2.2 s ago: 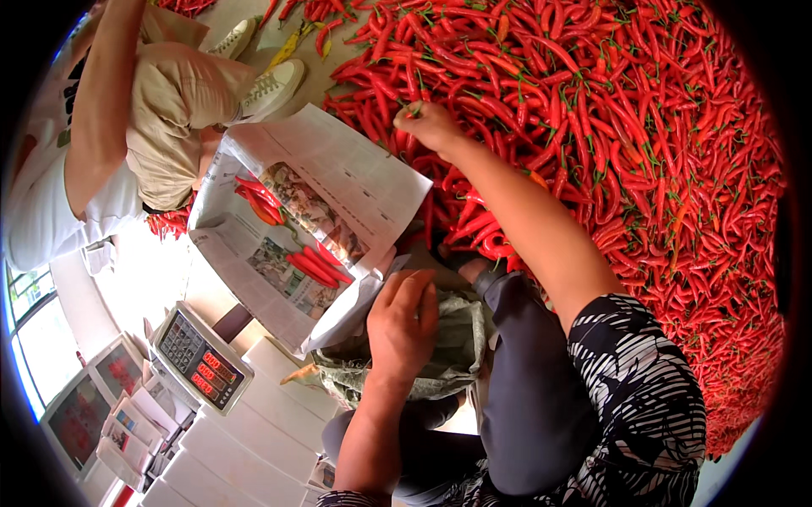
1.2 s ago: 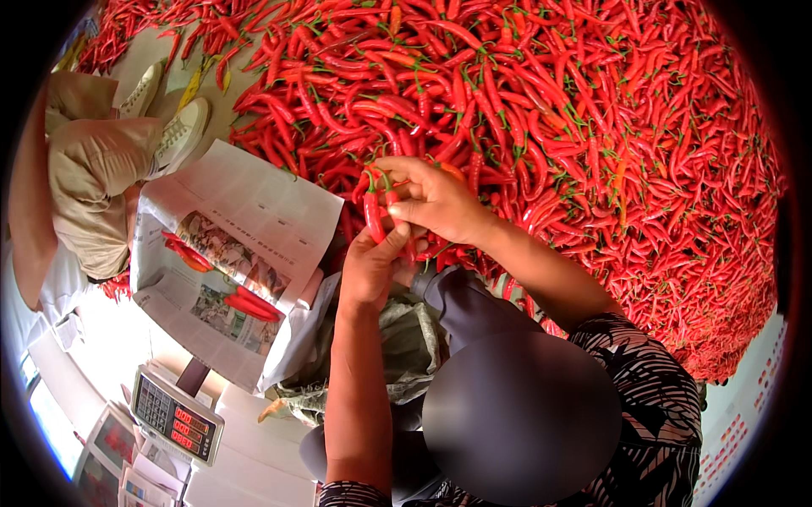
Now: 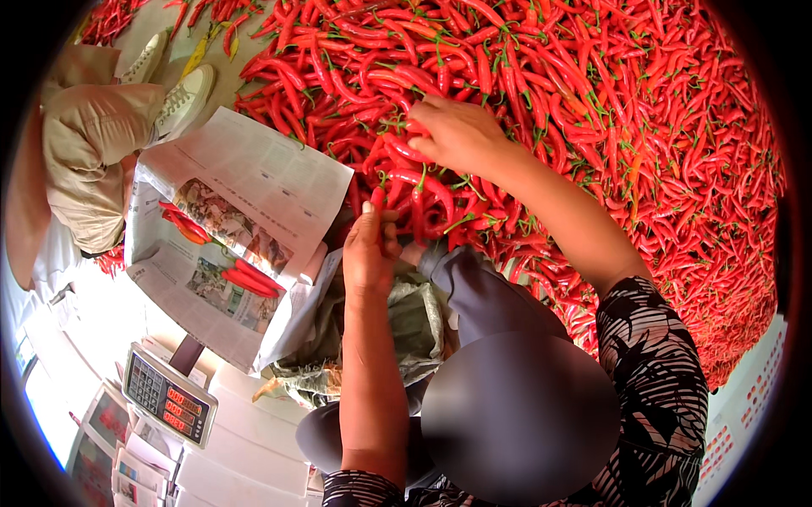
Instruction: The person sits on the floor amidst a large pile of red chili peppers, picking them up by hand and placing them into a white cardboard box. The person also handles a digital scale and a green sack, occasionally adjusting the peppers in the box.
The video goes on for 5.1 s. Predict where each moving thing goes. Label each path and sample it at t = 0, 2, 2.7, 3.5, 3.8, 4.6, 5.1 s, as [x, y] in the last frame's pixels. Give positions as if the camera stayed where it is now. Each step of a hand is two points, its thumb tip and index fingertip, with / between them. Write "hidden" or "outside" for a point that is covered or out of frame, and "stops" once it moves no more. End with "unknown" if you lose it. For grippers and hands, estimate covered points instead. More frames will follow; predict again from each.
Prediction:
bunch of red chili peppers: [378, 208] [400, 220] [412, 224] [424, 179] [411, 159] [410, 200] [421, 207]
orange chili pepper: hidden [463, 183] [485, 145] [511, 98] [469, 134] [541, 155] [545, 177]
left hand: [371, 204]/[390, 209] [412, 195]/[429, 198] [407, 204]/[413, 202] [423, 184]/[428, 157] [427, 167]/[423, 151] [395, 180]/[396, 168] [408, 184]/[419, 172]
right hand: [420, 140]/[423, 118] [486, 155]/[482, 133] [473, 224]/[468, 197] [507, 114]/[506, 108] [484, 134]/[471, 128] [525, 172]/[516, 155] [534, 178]/[543, 181]

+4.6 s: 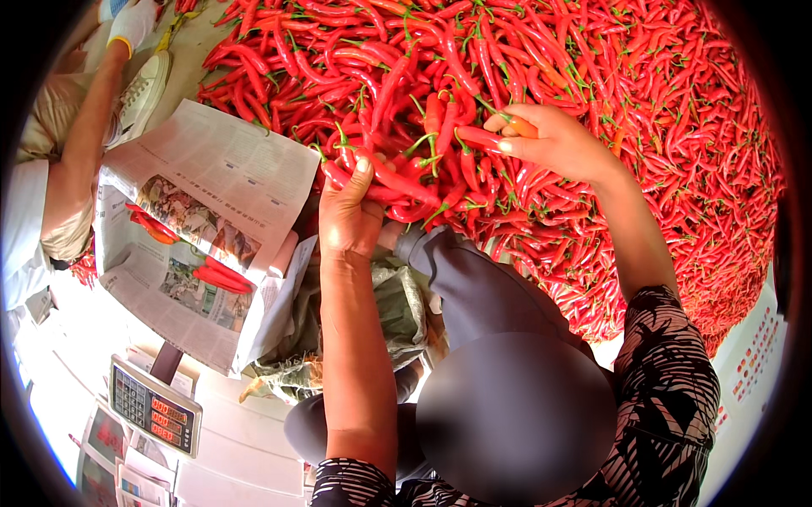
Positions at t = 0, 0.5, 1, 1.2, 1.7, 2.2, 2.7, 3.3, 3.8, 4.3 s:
bunch of red chili peppers: [378, 181] [391, 188] [398, 185] [396, 183] [385, 172] [398, 192] [371, 225] [355, 287] [200, 299] [212, 294]
orange chili pepper: [518, 127] [522, 150] [513, 150] [508, 149] [495, 149] [462, 182] [428, 215] [418, 240] [392, 235] [387, 248]
left hand: [361, 161]/[362, 149] [375, 164]/[386, 151] [392, 176]/[400, 152] [396, 177]/[401, 149] [386, 169]/[384, 141] [408, 184]/[397, 161] [388, 217]/[368, 190] [374, 294]/[337, 247] [209, 282]/[198, 276] [203, 289]/[179, 298]
right hand: [500, 145]/[490, 128] [510, 151]/[520, 155] [444, 124]/[457, 115] [440, 130]/[446, 120] [459, 126]/[435, 105] [429, 201]/[425, 185] [407, 243]/[381, 207] [390, 264]/[368, 233] [381, 249]/[380, 235] [385, 260]/[377, 241]

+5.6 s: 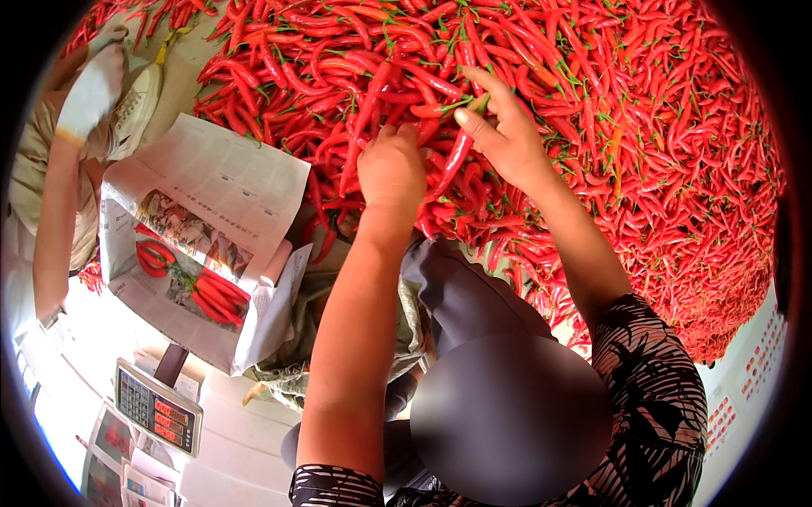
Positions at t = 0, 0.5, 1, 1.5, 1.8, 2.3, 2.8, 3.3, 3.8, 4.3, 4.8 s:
bunch of red chili peppers: [453, 155] [392, 204] [366, 215] [437, 202] [370, 230] [376, 228] [366, 207] [385, 216] [198, 311] [224, 289] [219, 296]
left hand: [425, 150]/[407, 136] [410, 209]/[411, 190] [381, 203]/[397, 213] [443, 208]/[426, 197] [386, 227]/[390, 231] [385, 227]/[386, 221] [386, 195]/[387, 175] [397, 214]/[402, 191] [201, 296]/[206, 289] [215, 280]/[225, 282] [346, 193]/[354, 164]
right hand: [461, 111]/[464, 76] [403, 181]/[392, 142] [399, 78]/[395, 71] [423, 96]/[435, 79] [416, 105]/[426, 84] [417, 118]/[420, 106] [374, 173]/[375, 190] [377, 175]/[384, 181] [392, 224]/[387, 209] [420, 171]/[412, 165] [424, 93]/[424, 80]

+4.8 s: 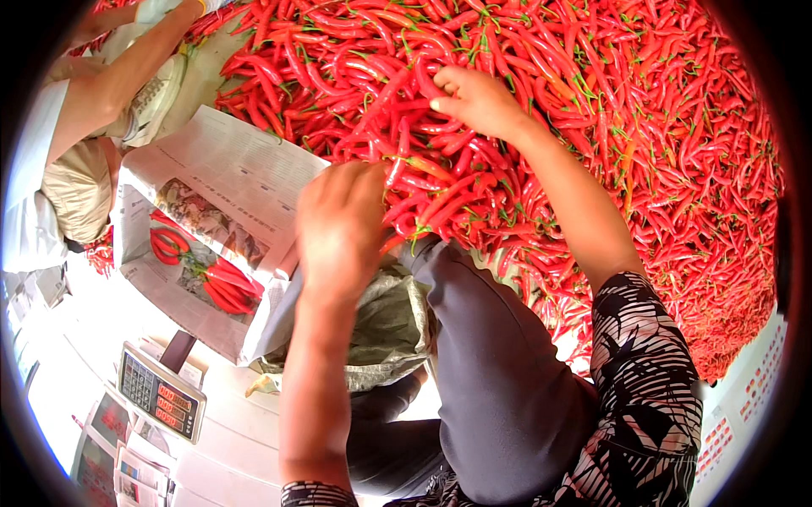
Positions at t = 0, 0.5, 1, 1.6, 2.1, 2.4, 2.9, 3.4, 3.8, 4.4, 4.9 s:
bunch of red chili peppers: hidden [421, 176] [369, 209] [387, 211] [356, 229] [390, 225] [430, 207] [398, 234] [321, 216] [373, 195] [375, 214]
left hand: [358, 196]/[366, 169] [405, 197]/[400, 188] [368, 221]/[383, 189] [391, 209]/[399, 192] [383, 224]/[376, 218] [410, 227]/[403, 224] [446, 223]/[429, 203] [404, 232]/[413, 231] [342, 209]/[345, 210] [387, 210]/[377, 196] [394, 220]/[395, 224]
right hand: [435, 100]/[436, 87] [519, 74]/[513, 75] [451, 197]/[430, 182] [434, 229]/[410, 227] [489, 183]/[481, 170] [513, 97]/[500, 86] [466, 121]/[466, 114] [478, 133]/[470, 122] [445, 137]/[446, 134] [437, 100]/[444, 90] [451, 152]/[456, 137]

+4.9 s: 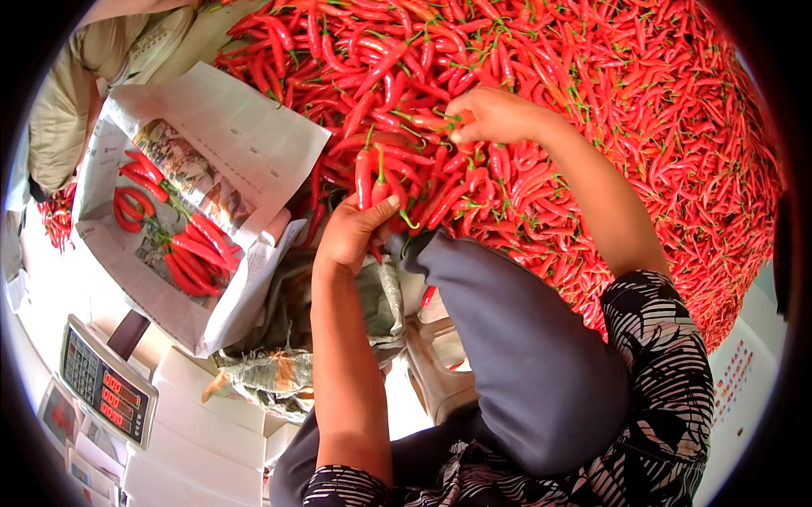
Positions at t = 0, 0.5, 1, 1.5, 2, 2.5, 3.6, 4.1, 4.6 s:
bunch of red chili peppers: [373, 190] [404, 193] [338, 153] [394, 173] [207, 218] [188, 248] [204, 248] [200, 250] [196, 253]
bunch of red chili peppers: hidden hidden hidden hidden hidden hidden hidden [431, 160] [408, 139]
left hand: [393, 198]/[393, 204] [386, 195]/[405, 175] [358, 148]/[363, 140] [390, 174]/[385, 147] [224, 220]/[228, 186] [200, 241]/[211, 239] [191, 221]/[182, 221] [236, 163]/[231, 168] [374, 175]/[372, 165]
right hand: [456, 140]/[461, 129] [453, 157]/[467, 152] [426, 139]/[437, 132] [398, 144]/[396, 142] [199, 192]/[199, 202] [189, 233]/[198, 230] [481, 86]/[483, 70] [447, 155]/[438, 154] [439, 167]/[434, 159]

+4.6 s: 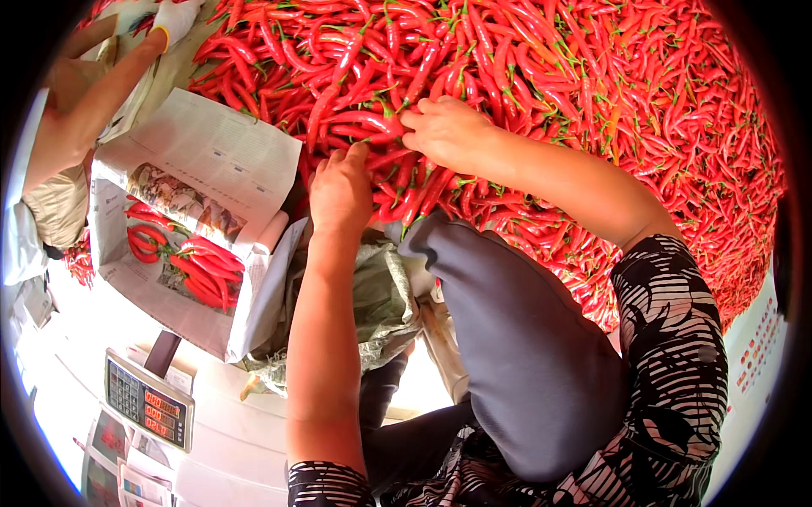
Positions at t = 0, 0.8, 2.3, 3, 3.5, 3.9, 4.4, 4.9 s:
bunch of red chili peppers: [391, 125] [415, 160] [345, 200] [321, 182] [362, 193] [350, 194] [349, 193] [381, 176]
left hand: [363, 168]/[359, 159] [353, 189]/[358, 173] [361, 198]/[360, 197] [336, 171]/[333, 175] [369, 182]/[383, 164] [363, 180]/[364, 178] [343, 180]/[349, 148] [384, 163]/[387, 143]
right hand: [427, 148]/[422, 141] [417, 191]/[411, 174] [389, 112]/[396, 97] [375, 151]/[366, 140] [386, 145]/[368, 136] [437, 80]/[424, 70] [463, 93]/[449, 83] [413, 154]/[400, 144]

